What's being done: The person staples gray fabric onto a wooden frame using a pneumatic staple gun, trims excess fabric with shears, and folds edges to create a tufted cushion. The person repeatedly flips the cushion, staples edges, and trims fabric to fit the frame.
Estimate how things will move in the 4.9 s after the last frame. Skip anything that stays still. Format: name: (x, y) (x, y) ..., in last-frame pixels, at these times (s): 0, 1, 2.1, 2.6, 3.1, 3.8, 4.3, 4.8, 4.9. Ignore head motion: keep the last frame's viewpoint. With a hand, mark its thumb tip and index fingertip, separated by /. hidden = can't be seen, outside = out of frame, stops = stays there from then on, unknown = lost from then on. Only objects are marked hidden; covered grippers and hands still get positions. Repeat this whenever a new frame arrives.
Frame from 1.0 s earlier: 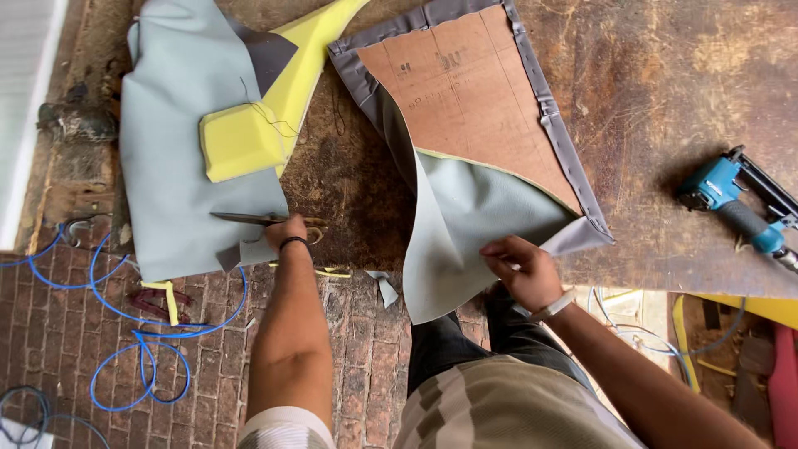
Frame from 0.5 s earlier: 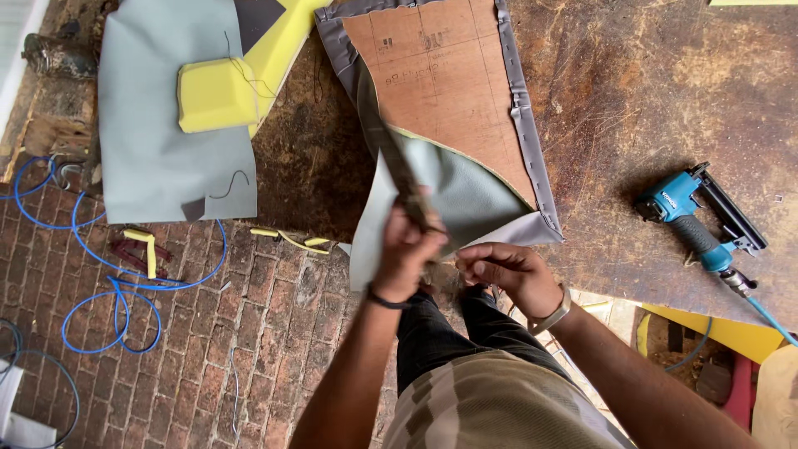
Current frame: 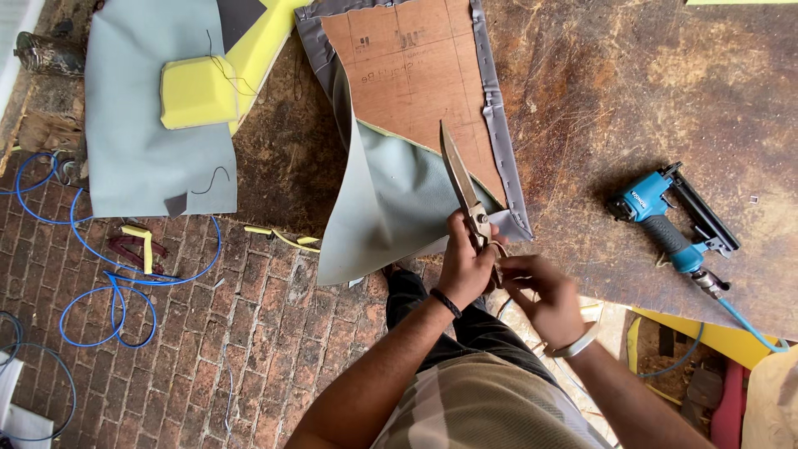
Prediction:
large metal shears: (474, 215) (522, 309) (478, 266) (457, 244) (436, 223) (380, 200) (373, 205) (347, 184) (334, 173)
plywood panel with stapled gray fabric: (418, 106) (416, 114) (416, 112) (415, 113) (407, 112) (399, 111) (409, 110) (400, 101) (397, 100)
gray fabric offcut: hidden hidden hidden hidden hidden hidden (309, 236) (313, 219) (310, 217)
left hand: (491, 246)/(480, 217) (453, 254)/(445, 252) (443, 273)/(439, 269) (437, 279)/(433, 274) (419, 279)/(413, 276) (366, 305)/(360, 298) (327, 150)/(305, 147) (304, 154)/(297, 165) (303, 156)/(299, 167)
right hand: (511, 279)/(510, 260) (543, 345)/(542, 353) (488, 296)/(504, 313) (469, 279)/(479, 295) (446, 256)/(467, 264) (384, 230)/(405, 239) (376, 225)/(387, 245) (348, 206)/(364, 221) (335, 195)/(350, 213)

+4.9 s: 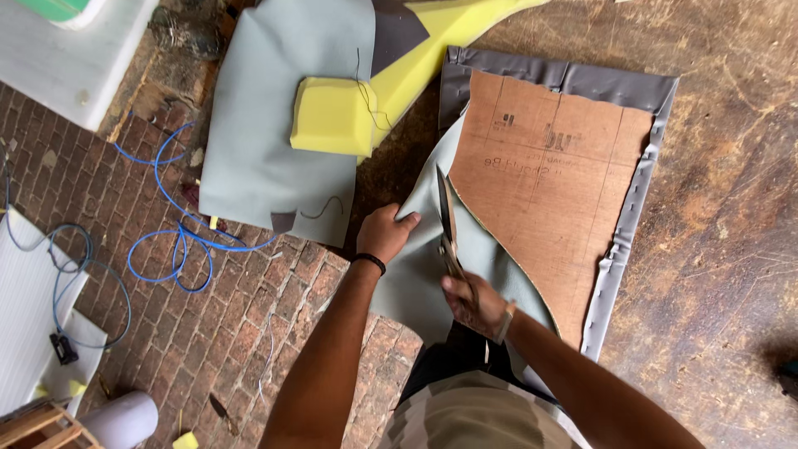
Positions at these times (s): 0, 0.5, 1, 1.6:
large metal shears: (449, 247) (441, 213) (453, 201) (729, 302)
plywood panel with stapled gray fabric: (549, 193) (537, 196) (533, 204) (545, 208)
gray fabric offcut: (407, 282) (409, 285) (404, 261) hidden
left hand: (418, 215)/(407, 219) (415, 224)/(412, 223) (388, 222)/(373, 220) (469, 191)/(457, 204)
right hand: (446, 277)/(453, 295) (426, 254)/(440, 270) (448, 246)/(461, 260) (688, 321)/(689, 339)

